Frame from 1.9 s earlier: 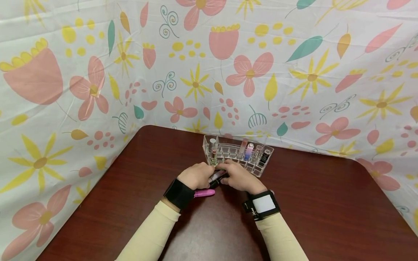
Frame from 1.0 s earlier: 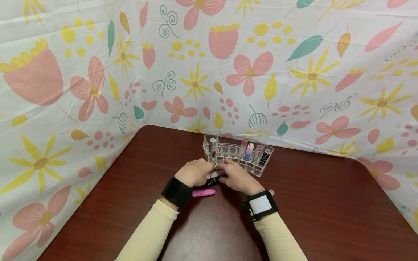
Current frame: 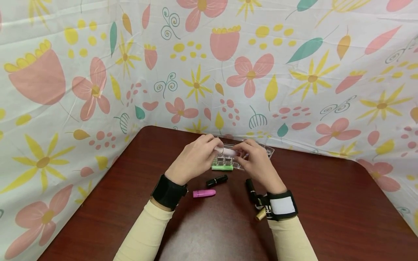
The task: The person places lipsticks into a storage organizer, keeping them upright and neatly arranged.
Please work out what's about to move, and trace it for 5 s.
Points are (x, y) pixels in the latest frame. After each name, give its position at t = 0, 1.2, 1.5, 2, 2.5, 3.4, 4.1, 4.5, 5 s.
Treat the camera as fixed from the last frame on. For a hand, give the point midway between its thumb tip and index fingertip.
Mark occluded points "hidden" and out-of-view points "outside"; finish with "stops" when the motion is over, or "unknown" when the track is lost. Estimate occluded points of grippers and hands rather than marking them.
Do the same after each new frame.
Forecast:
pale pink lipstick: (226, 152) (234, 155) (232, 154) (230, 148) (230, 148) (230, 154) (247, 145) (245, 144) (240, 142)
left hand: (226, 150) (242, 153) (240, 150) (237, 148) (238, 146) (240, 148) (233, 155) (228, 160) (226, 163)
right hand: (241, 154) (247, 140) (242, 140) (237, 143) (238, 142) (239, 140) (254, 140) (253, 138) (247, 137)

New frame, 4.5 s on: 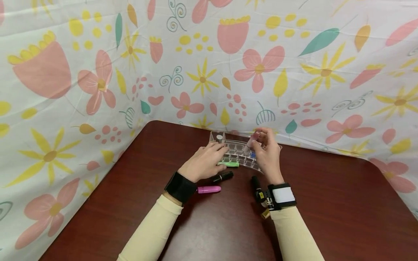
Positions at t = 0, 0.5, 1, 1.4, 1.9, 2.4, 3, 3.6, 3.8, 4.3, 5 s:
pale pink lipstick: (252, 141) (246, 139) (243, 142) stops
right hand: (261, 135) (254, 134) (250, 138) (250, 138) (250, 139) (250, 140) (251, 140) (262, 138) stops

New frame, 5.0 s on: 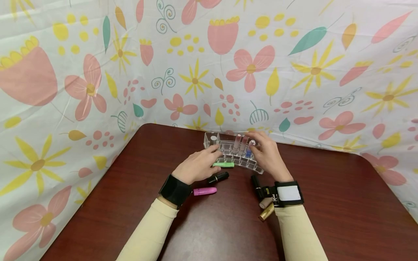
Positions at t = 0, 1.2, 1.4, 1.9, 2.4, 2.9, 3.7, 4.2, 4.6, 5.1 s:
black lipstick with gold band: (219, 178) (219, 178) (219, 178) (222, 177) (222, 180) (225, 165) (242, 150) (241, 149) stops
left hand: (228, 164) (231, 170) (228, 171) (222, 179) (221, 182) (225, 169) (246, 156) stops
right hand: (254, 139) (249, 154) (233, 165) (226, 177) (228, 183) (232, 167) (255, 147) (254, 142) (250, 136) (249, 137)

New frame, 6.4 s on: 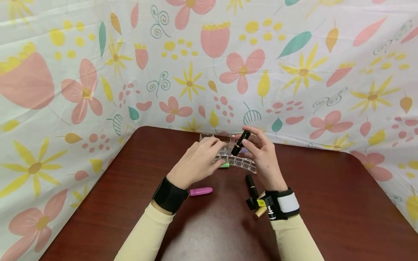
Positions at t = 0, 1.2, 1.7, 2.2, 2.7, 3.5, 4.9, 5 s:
black lipstick with gold band: (241, 143) (257, 155) (256, 158) (255, 160) (256, 160) (258, 160) stops
left hand: (231, 154) (225, 163) stops
right hand: (250, 132) (262, 150) (261, 154) (260, 156) (260, 156) (264, 155) stops

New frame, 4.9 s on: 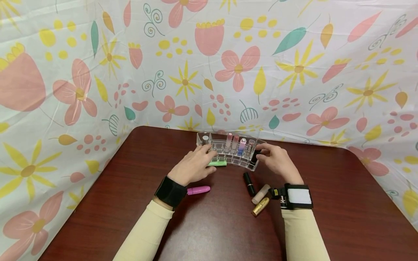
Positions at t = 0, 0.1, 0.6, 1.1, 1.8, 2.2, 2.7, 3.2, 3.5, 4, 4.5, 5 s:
black lipstick with gold band: (254, 158) (254, 158) (262, 161) stops
black lipstick with gold band: (249, 184) (249, 184) (249, 184) (249, 184) (249, 184) (249, 184) (251, 186) (249, 184) (249, 183) (244, 157) (239, 148) (242, 146)
left hand: (222, 163) (222, 163) (222, 161) (229, 160) (255, 180) (259, 195) (258, 200) (254, 196) (252, 196) (243, 160) (239, 152) (240, 148)
right hand: (263, 152) (264, 152) (273, 146) (285, 145) (269, 163) (256, 171) (248, 175) (247, 175) (248, 174) (258, 153) (254, 150) (261, 146)

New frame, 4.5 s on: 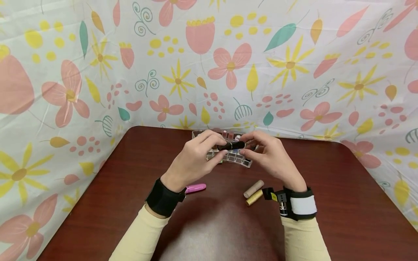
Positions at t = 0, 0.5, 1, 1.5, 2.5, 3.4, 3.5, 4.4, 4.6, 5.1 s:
black lipstick with gold band: (231, 146) (233, 143) (233, 142) (232, 142) (231, 142) (223, 143) (223, 142) (226, 144) (219, 143) (211, 137)
left hand: (232, 150) (232, 146) (231, 143) (232, 144) (240, 143) (235, 141) (235, 141) (214, 156) (214, 156) (213, 159)
right hand: (247, 147) (253, 143) (251, 145) (252, 142) (245, 131) (235, 134) (234, 133) (233, 138) (228, 137) (220, 132)

